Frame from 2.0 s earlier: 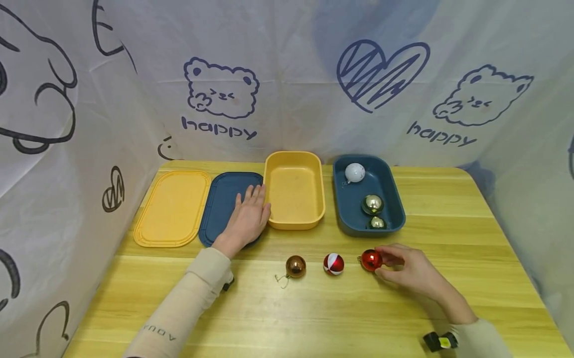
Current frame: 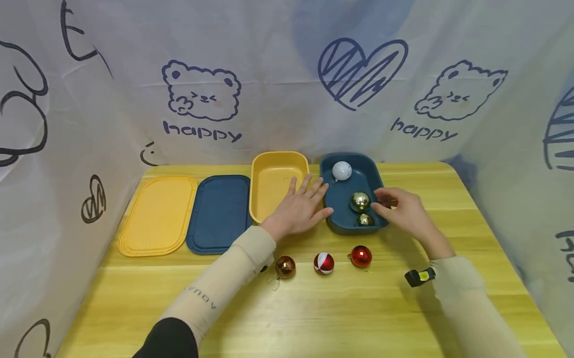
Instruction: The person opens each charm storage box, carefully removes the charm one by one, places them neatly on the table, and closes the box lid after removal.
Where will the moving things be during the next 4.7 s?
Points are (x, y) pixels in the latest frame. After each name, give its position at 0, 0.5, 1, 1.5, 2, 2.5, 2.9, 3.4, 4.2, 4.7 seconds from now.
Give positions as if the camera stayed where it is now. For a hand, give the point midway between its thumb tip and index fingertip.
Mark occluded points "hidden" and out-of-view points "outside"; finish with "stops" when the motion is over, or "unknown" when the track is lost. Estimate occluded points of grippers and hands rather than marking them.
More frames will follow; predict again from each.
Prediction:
large gold ball ornament: (360, 202) (360, 202) (358, 202) (357, 201) (355, 200) (359, 200) (366, 200) (363, 213) (340, 245) (309, 282)
right hand: (367, 199) (362, 195) (357, 198) (353, 199) (352, 199) (356, 198) (362, 200) (360, 212) (340, 244) (308, 277)

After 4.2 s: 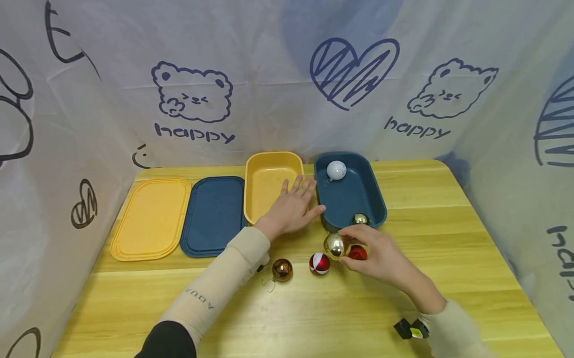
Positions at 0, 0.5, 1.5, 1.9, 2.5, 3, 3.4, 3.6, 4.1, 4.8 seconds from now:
large gold ball ornament: (335, 246) (305, 283) (285, 307) (285, 307) (286, 308) (285, 309) (285, 309) (284, 310) (280, 315) (280, 315)
left hand: (316, 192) (268, 182) (253, 184) stops
right hand: (335, 244) (304, 278) (285, 301) (285, 301) (287, 300) (286, 301) (287, 300) (287, 300) (289, 301) (302, 279)

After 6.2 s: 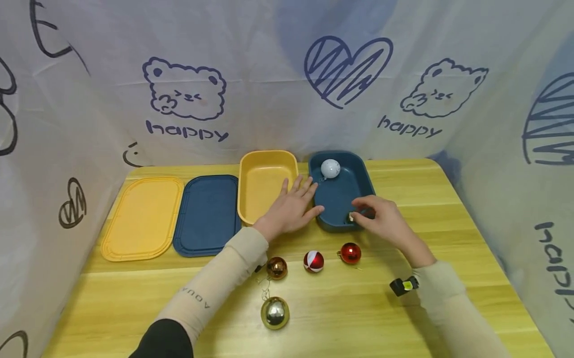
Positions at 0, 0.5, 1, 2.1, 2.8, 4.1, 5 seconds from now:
small gold ball ornament: (352, 217) (349, 216) (345, 216) (343, 209) (343, 208) (335, 251) (319, 290)
right hand: (346, 208) (343, 211) (341, 207) (337, 210) (337, 208) (331, 251) (315, 287)

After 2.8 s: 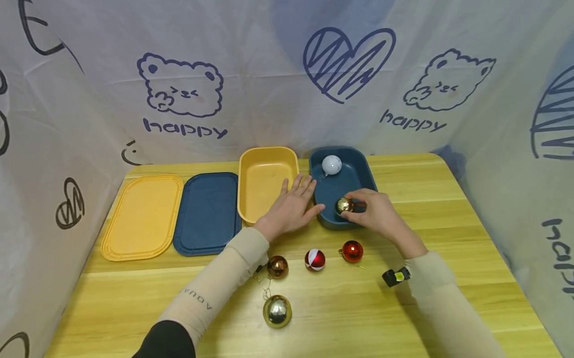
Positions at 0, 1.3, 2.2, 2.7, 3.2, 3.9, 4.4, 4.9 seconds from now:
small gold ball ornament: (344, 206) (336, 252) (320, 292) (319, 297) (318, 301) (319, 301) (328, 298) (328, 298)
right hand: (339, 205) (332, 250) (316, 286) (314, 291) (313, 294) (314, 291) (340, 227) (341, 182)

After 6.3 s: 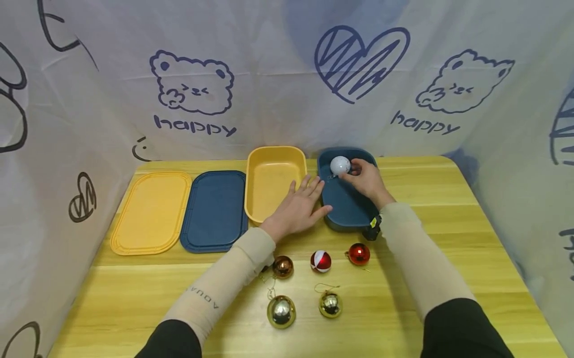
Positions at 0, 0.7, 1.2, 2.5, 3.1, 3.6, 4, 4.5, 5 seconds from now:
white speckled ball ornament: (340, 166) (339, 166) (339, 166) (353, 188) (362, 222) (363, 253) (369, 272) (370, 283) (368, 288)
right hand: (342, 168) (339, 167) (339, 167) (352, 191) (362, 224) (363, 252) (368, 269) (367, 279) (365, 283)

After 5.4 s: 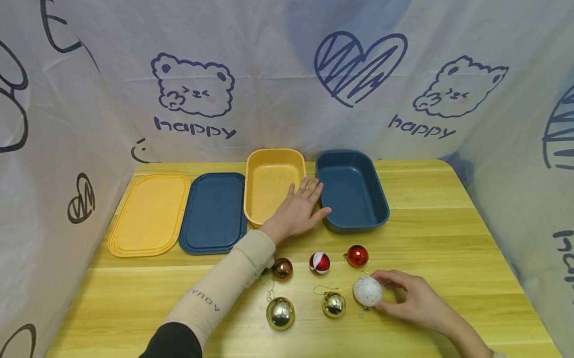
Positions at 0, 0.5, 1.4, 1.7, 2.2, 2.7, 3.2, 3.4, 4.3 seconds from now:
right hand: (365, 286) (366, 286) (370, 284) (373, 265) (365, 235) (357, 217) (341, 202) (325, 196) (301, 194)

